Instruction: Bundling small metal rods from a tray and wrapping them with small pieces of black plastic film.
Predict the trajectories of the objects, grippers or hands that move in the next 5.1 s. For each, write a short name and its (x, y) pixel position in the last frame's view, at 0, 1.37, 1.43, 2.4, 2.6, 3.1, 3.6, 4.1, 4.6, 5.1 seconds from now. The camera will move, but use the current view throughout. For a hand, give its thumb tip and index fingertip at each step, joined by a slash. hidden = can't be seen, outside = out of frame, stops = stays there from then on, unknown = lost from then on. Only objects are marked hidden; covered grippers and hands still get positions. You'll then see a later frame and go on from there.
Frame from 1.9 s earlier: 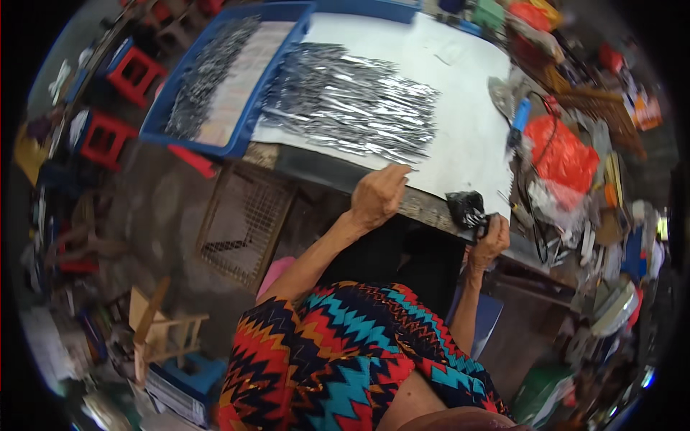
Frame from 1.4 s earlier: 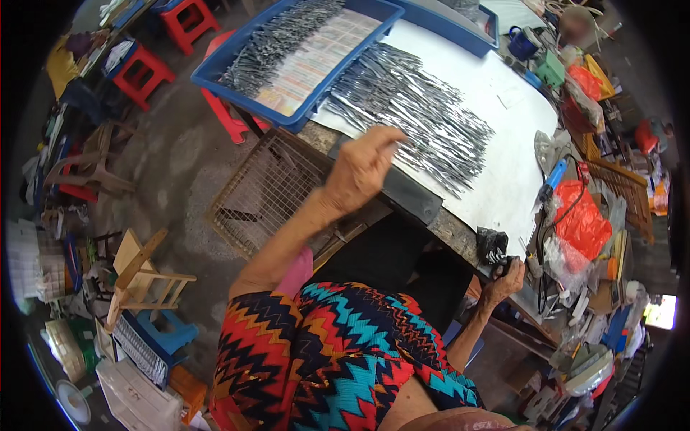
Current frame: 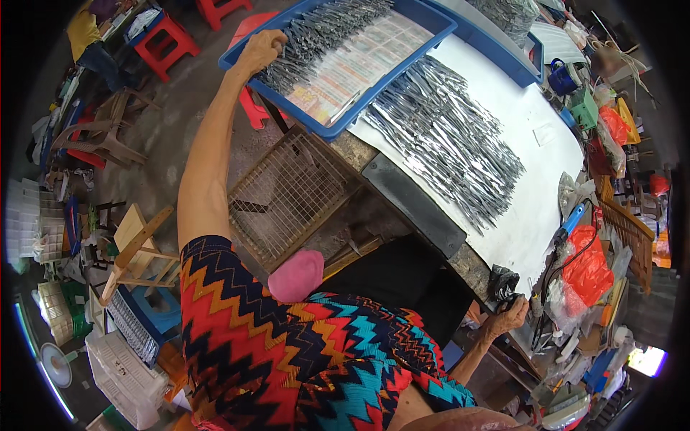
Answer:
bundle of thin metal rods: hidden hidden hidden hidden hidden hidden (289, 47) (288, 37) (283, 32) (245, 25)
left hand: (274, 48)/(283, 40) (298, 77)/(312, 67) (301, 77)/(314, 67) (303, 56)/(307, 49) (303, 63)/(312, 55) (299, 60)/(303, 52) (289, 59)/(295, 49) (290, 49)/(291, 38) (288, 40)/(288, 30) (250, 13)/(252, 11)

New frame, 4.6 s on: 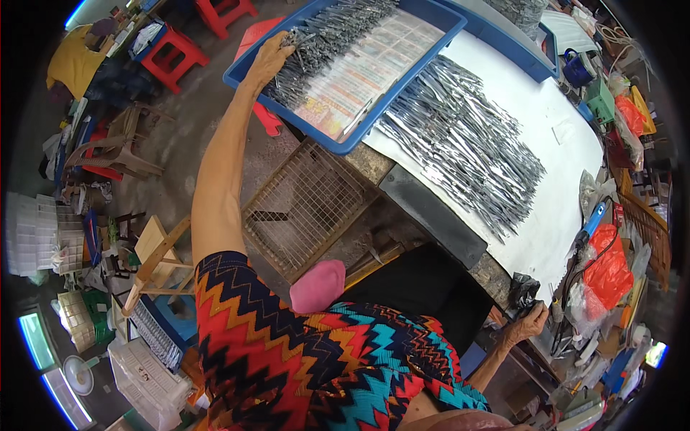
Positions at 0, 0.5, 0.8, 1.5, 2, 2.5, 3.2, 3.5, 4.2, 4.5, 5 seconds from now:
bundle of thin metal rods: (287, 41) (247, 37) (260, 29) (538, 239) (528, 255) (527, 259) (531, 258) (534, 251) (536, 257) (535, 256) (535, 262)
small crumpled black plastic bag: (523, 291) (523, 290) (522, 295) (519, 286) (519, 282) (520, 279) (529, 276) (536, 270) stops
left hand: (293, 49)/(293, 38) (250, 24)/(252, 22) (248, 15)/(255, 12) (542, 256)/(544, 246) (534, 269)/(535, 259) (534, 271)/(535, 260) (539, 272)/(536, 259) (538, 261)/(535, 258) (535, 266)/(532, 258) (539, 268)/(536, 256) (528, 266)/(537, 257)
right hand: (543, 304)/(537, 303) (542, 303)/(535, 303) (542, 306)/(537, 305) (535, 299)/(531, 298) (531, 294)/(531, 291) (530, 287)/(535, 282) (543, 274)/(547, 275) (539, 277)/(551, 272) (550, 267)/(553, 259) (549, 265)/(552, 255) (548, 261)/(551, 253)

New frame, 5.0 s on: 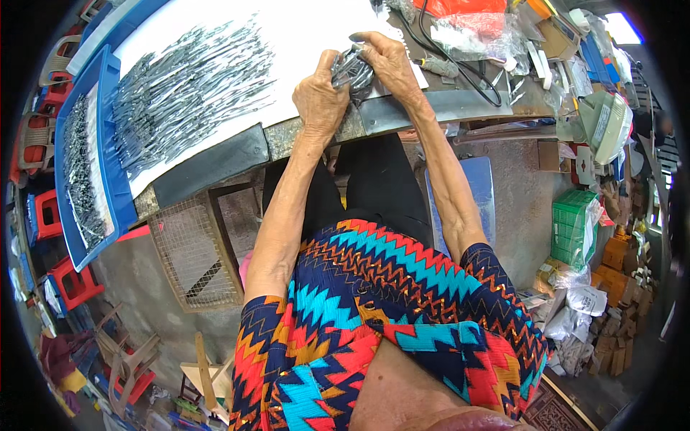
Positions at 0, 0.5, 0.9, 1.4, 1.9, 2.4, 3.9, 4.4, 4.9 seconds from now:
bundle of thin metal rods: (344, 67) (345, 67) (337, 66) (341, 60) (332, 70) (327, 65) (309, 78) (320, 103) (329, 111)
small crumpled black plastic bag: (358, 73) (358, 78) (358, 79) (359, 74) (347, 85) (342, 78) (353, 75) (359, 75) (361, 72)
left hand: (344, 77)/(338, 61) (345, 73)/(337, 58) (345, 75)/(338, 62) (344, 75)/(337, 61) (346, 73)/(340, 65) (340, 67)/(339, 62) (334, 71)/(327, 78) (335, 86)/(343, 93) (346, 101)/(352, 100)
right hand: (357, 49)/(353, 40) (367, 64)/(363, 56) (373, 67)/(368, 58) (361, 66)/(358, 55) (353, 69)/(355, 64) (350, 72)/(348, 62) (365, 60)/(369, 57) (363, 69)/(363, 66) (371, 72)/(368, 68)

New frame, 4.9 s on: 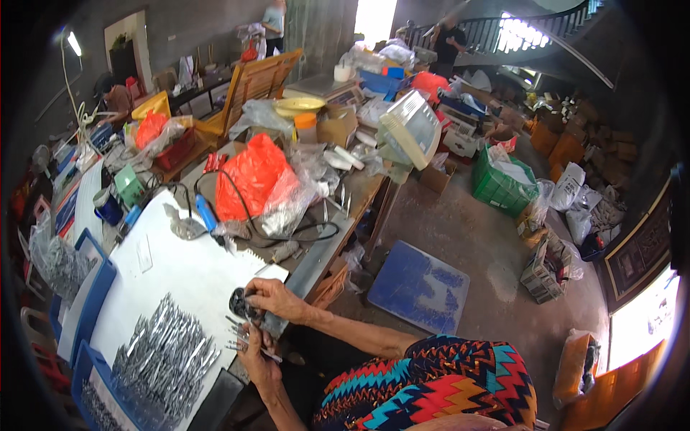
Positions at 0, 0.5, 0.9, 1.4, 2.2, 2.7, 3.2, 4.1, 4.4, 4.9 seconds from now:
bundle of thin metal rods: (249, 339) (271, 331) (272, 338) (267, 346) (284, 326) (284, 332) (281, 334) (272, 337) (271, 339) (276, 344)
left hand: (252, 328)/(255, 324) (274, 317)/(272, 312) (275, 325)/(277, 324) (265, 334)/(268, 331) (287, 314)/(293, 312) (285, 320)/(291, 317) (284, 323)/(290, 320) (276, 327)/(281, 325) stops
right hand: (250, 300)/(247, 298) (264, 292)/(264, 290) (260, 296)/(261, 293) (251, 306)/(250, 304) (275, 289)/(272, 286) (273, 295)/(269, 293) (277, 294)/(273, 293) (273, 297)/(273, 298) (273, 298)/(272, 300) (274, 305)/(271, 303)

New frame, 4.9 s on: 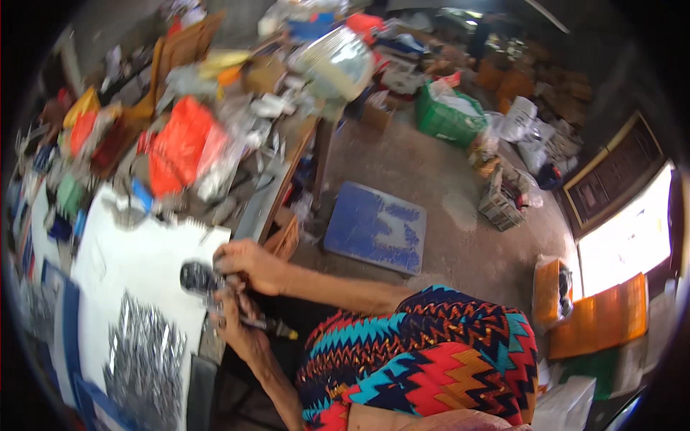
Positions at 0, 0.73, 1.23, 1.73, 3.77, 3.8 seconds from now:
bundle of thin metal rods: (231, 309) (220, 315) (216, 317) (219, 320) stops
left hand: (225, 292)/(231, 286) (219, 301)/(228, 299) (218, 306)/(226, 303) (222, 307)/(226, 306) (213, 313)/(224, 312) (213, 312)/(225, 311)
right hand: (219, 265)/(216, 265) (215, 271)/(212, 272) (213, 273)/(208, 275) (212, 280)/(209, 280) (192, 262)/(194, 259) (191, 261)/(193, 259)

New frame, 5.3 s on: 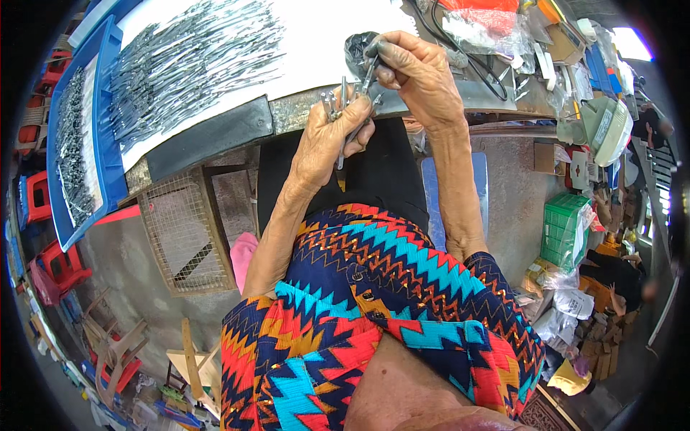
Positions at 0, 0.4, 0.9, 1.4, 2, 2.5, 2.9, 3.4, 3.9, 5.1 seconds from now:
left hand: (368, 101)/(369, 111) (368, 100)/(366, 116) (363, 100)/(362, 111) (357, 103)/(353, 111) (352, 102)/(353, 112) (360, 102)/(361, 109) (360, 102)/(366, 108) (356, 103)/(368, 106) (358, 105)/(370, 112) (356, 110)/(349, 118)
right hand: (386, 46)/(369, 46) (382, 53)/(369, 56) (381, 73)/(374, 74) (370, 47)/(370, 42) (373, 39)/(372, 39) (376, 51)/(365, 39) (369, 56)/(353, 52) (364, 63)/(350, 60) (357, 79)/(349, 79) (366, 45)/(373, 37)

